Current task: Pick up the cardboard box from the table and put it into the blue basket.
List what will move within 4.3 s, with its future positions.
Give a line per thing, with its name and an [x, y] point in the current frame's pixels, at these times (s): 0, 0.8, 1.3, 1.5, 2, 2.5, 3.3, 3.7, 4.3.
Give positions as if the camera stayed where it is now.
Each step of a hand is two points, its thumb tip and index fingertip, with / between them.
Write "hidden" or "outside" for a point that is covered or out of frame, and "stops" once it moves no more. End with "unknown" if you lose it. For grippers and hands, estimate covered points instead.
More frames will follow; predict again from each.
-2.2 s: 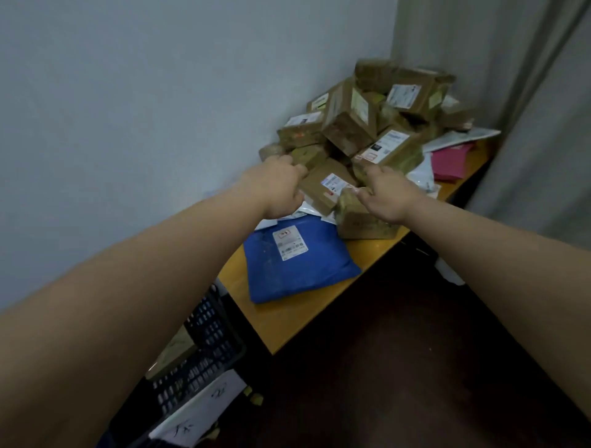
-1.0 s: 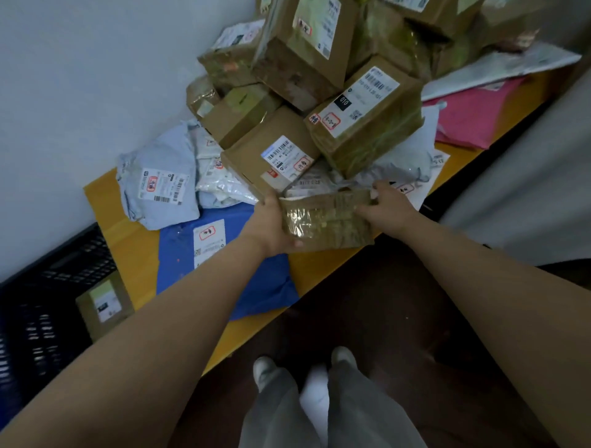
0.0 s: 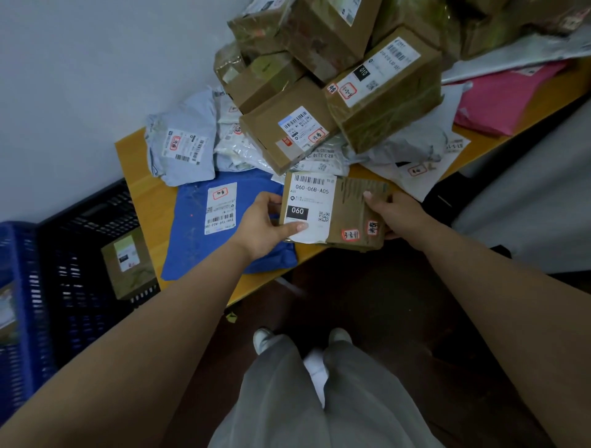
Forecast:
cardboard box with 060 label: [333, 211] [223, 222] [19, 290] outside outside outside outside outside outside
left hand: [303, 223]/[285, 206] [176, 203]/[165, 180] [5, 295]/[10, 275] outside outside outside outside outside outside
right hand: [362, 189]/[365, 197] [251, 220]/[254, 219] [58, 275]/[84, 264] outside outside outside outside outside outside

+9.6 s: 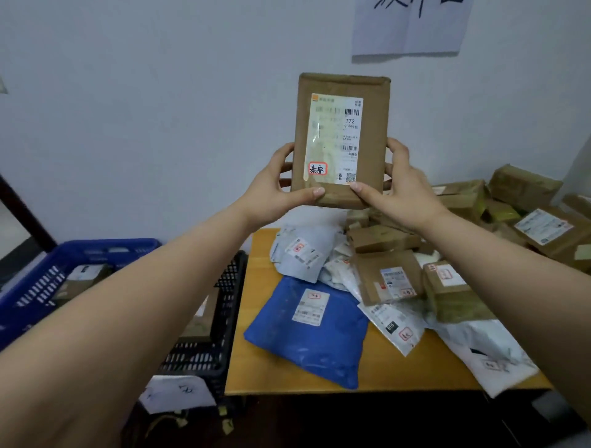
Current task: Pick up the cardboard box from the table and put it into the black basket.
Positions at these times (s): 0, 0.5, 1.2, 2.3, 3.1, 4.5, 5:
cardboard box with yellowish 172 label: [341, 140] [116, 181] [172, 257] [209, 301] [212, 294] stops
left hand: [322, 190]/[300, 145] [105, 206]/[98, 188] [161, 262]/[156, 261] [191, 310]/[195, 309] [174, 342]/[191, 314] [204, 304]/[208, 300] [203, 303]/[207, 298]
right hand: [351, 184]/[381, 137] [136, 205]/[166, 175] [176, 260]/[199, 253] [207, 311]/[225, 292] [197, 309]/[208, 287] [207, 304]/[223, 290] [200, 302]/[209, 289]

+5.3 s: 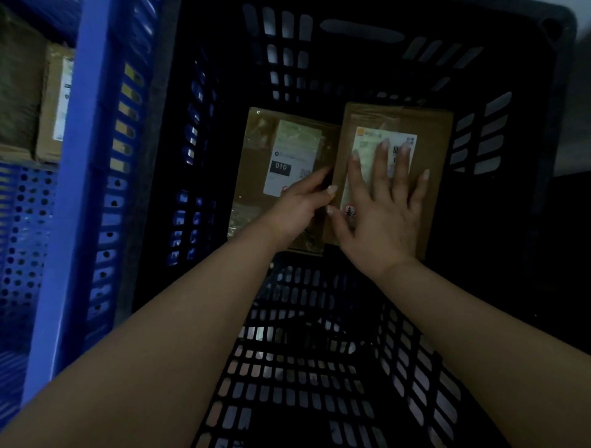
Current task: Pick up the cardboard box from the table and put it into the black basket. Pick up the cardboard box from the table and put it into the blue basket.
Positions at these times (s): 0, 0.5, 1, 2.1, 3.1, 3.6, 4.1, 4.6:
cardboard box with yellowish 172 label: [390, 177] [389, 173] [390, 176] [282, 152] [284, 162] stops
left hand: [334, 189]/[338, 166] [338, 181]/[335, 163] [351, 176]/[336, 161] [254, 175]/[228, 120] unknown
right hand: [330, 202]/[358, 152] [330, 195]/[359, 147] [367, 195]/[414, 150] [284, 185]/[320, 123] unknown

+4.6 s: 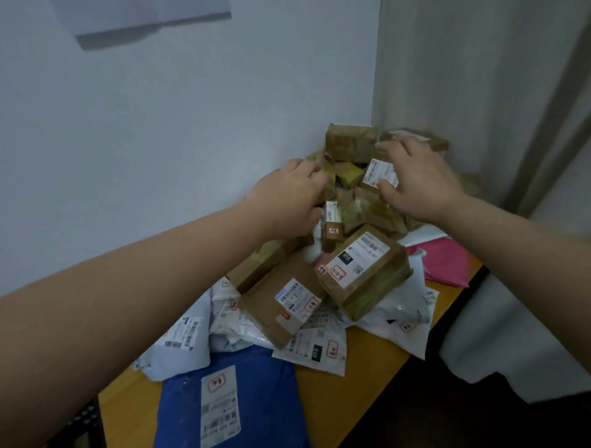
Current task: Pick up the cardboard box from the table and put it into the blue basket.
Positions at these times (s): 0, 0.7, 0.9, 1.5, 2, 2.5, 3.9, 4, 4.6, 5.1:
cardboard box with 010 label and 3-2-8 sticker: [364, 271] [369, 263] [370, 262] [305, 261] [158, 415] outside outside outside outside outside
left hand: [322, 203]/[328, 169] [370, 287]/[335, 238] [367, 288]/[338, 241] [323, 276]/[286, 267] outside/[108, 418] outside outside outside outside outside
right hand: [377, 178]/[380, 142] [378, 233]/[375, 228] [379, 229]/[372, 230] [309, 246]/[314, 226] [170, 373]/[168, 353] outside outside outside outside outside

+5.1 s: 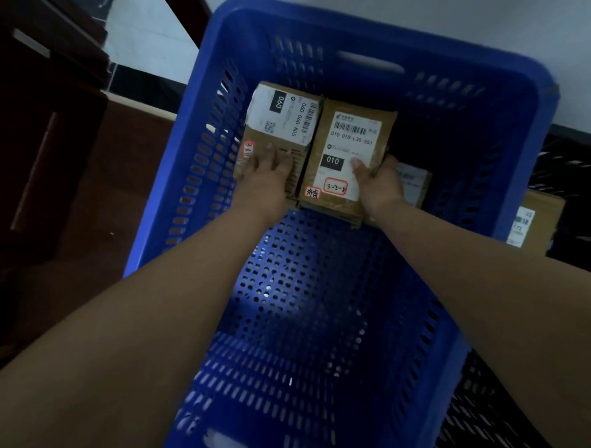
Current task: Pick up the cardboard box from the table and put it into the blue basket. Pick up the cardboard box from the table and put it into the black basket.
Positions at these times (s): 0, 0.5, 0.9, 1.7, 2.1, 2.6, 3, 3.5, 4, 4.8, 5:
cardboard box with 010 label and 3-2-8 sticker: [347, 159] [340, 174] [340, 174] [340, 174] hidden hidden hidden hidden hidden hidden hidden
left hand: [281, 195]/[286, 149] [292, 197]/[305, 150] unknown
right hand: [356, 157]/[371, 157] [388, 191]/[416, 145] unknown

